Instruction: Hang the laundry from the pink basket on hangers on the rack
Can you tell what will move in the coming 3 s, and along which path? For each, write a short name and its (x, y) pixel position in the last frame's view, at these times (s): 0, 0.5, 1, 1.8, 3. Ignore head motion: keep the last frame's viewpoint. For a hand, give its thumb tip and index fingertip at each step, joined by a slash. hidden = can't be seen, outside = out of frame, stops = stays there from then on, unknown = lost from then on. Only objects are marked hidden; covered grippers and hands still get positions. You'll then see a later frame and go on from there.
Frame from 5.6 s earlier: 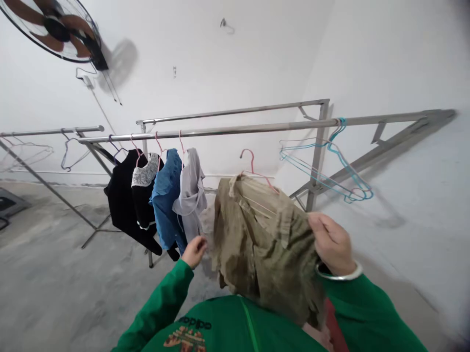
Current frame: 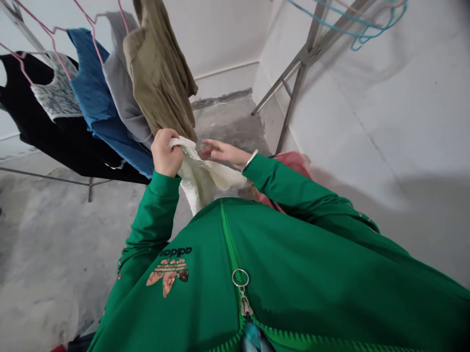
white lace top: (202, 178) (212, 170) (220, 173) (212, 171) (210, 164)
pale pink hanger: (352, 12) (352, 12) (352, 12) outside (244, 148)
left hand: (174, 141)/(179, 141) (176, 157)/(176, 157) (196, 166)/(195, 169) (213, 170)/(208, 163) (205, 168)/(208, 153)
right hand: (205, 155)/(199, 145) (242, 142)/(234, 137) (238, 147)/(229, 147) outside (250, 153)/(246, 162)

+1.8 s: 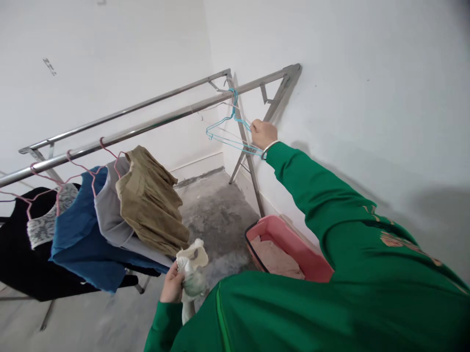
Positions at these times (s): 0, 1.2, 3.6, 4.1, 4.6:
white lace top: (192, 269) (191, 259) (194, 265) (198, 256) (198, 256)
pale pink hanger: (231, 122) (211, 251) (186, 238) (179, 239) (192, 240)
left hand: (192, 269)/(189, 259) (186, 265)/(189, 246) unknown
right hand: (251, 128)/(251, 131) (221, 248)/(222, 256) (231, 238)/(230, 236) (229, 242)/(220, 231) (216, 232)/(214, 234)

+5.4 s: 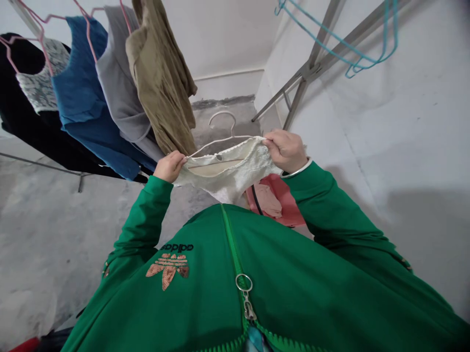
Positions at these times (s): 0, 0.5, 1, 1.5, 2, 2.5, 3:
white lace top: (228, 174) (225, 161) (222, 160) (220, 161) (216, 167) (261, 169) (230, 96)
pale pink hanger: (226, 144) (228, 123) (230, 124) (229, 127) (238, 132) (285, 110) outside
left hand: (185, 158)/(186, 161) (178, 138)/(174, 140) (175, 143)/(175, 144) (175, 144)/(173, 144) (180, 142)/(175, 147) (192, 165)/(195, 159) (198, 190)/(201, 189)
right hand: (263, 142)/(259, 144) (273, 141)/(270, 135) (274, 140)/(269, 141) (273, 141)/(268, 141) (268, 148)/(268, 149) (314, 148)/(306, 148) (225, 35)/(230, 55)

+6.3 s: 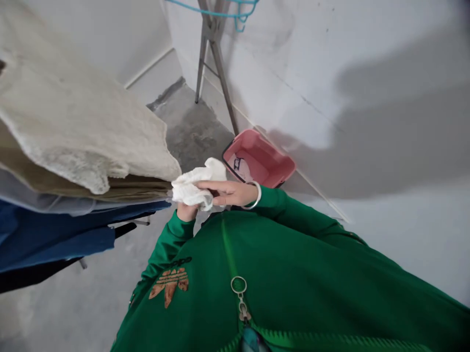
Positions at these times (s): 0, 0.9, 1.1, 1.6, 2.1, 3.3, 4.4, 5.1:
white scallop-edged garment: (197, 186) (163, 224) (151, 277) (166, 238) (169, 223) (173, 215) (164, 237) (157, 240)
left hand: (196, 186)/(199, 184) (122, 238)/(136, 211) (184, 220)/(172, 196) (161, 206)/(166, 199) (137, 222)/(141, 216) (136, 206)/(141, 203) (122, 224)/(125, 225) (132, 230)/(136, 226)
right hand: (211, 204)/(195, 198) (182, 166)/(181, 158) (167, 196)/(166, 181) (175, 199)/(172, 185) (180, 177)/(183, 166) (187, 160)/(194, 162) (181, 202)/(186, 199) (178, 216)/(175, 212)

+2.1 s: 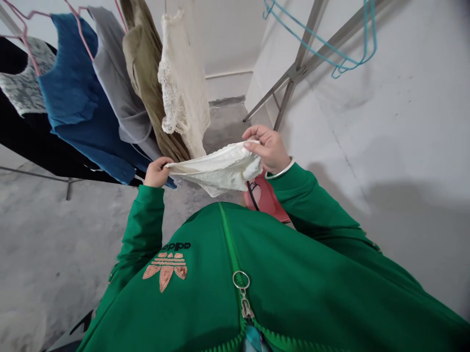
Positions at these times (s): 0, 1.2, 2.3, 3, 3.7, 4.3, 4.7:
white scallop-edged garment: (219, 168) (217, 167) (197, 180) (189, 181) (207, 186) (231, 170) (242, 163)
left hand: (170, 168)/(173, 165) (194, 146)/(191, 150) (173, 154)/(170, 158) (181, 161)/(179, 163) (176, 173)/(171, 176) (206, 192)/(202, 185) (236, 198)/(243, 191)
right hand: (241, 143)/(243, 139) (239, 143)/(240, 149) (211, 173)/(215, 174) (198, 185)/(197, 181) (228, 174)/(231, 171) (243, 146)/(249, 146) (251, 129)/(247, 132)

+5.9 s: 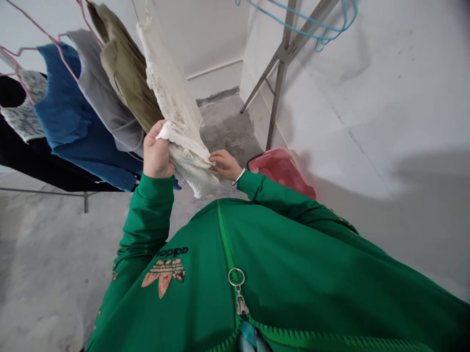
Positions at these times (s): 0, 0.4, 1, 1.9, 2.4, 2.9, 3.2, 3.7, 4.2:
white scallop-edged garment: (191, 159) (198, 165) (223, 159) (220, 158) (224, 151) (218, 162) (218, 175) (200, 191) (206, 183)
blue hanger: (305, 20) (305, 20) (305, 20) (305, 20) (305, 20) (305, 20) (305, 20) outside outside
left hand: (174, 124)/(173, 130) (160, 141)/(164, 139) (181, 163)/(174, 166) (176, 155)/(177, 154) (178, 153)/(181, 155) (172, 148)/(171, 150) (189, 159)/(185, 161) (198, 171)/(198, 177) (201, 173)/(200, 172)
right hand: (208, 169)/(206, 163) (234, 139)/(230, 147) (256, 107)/(257, 122) (247, 124)/(251, 118) (255, 113)/(259, 114) (241, 145)/(244, 145) (239, 162)/(242, 159) outside outside

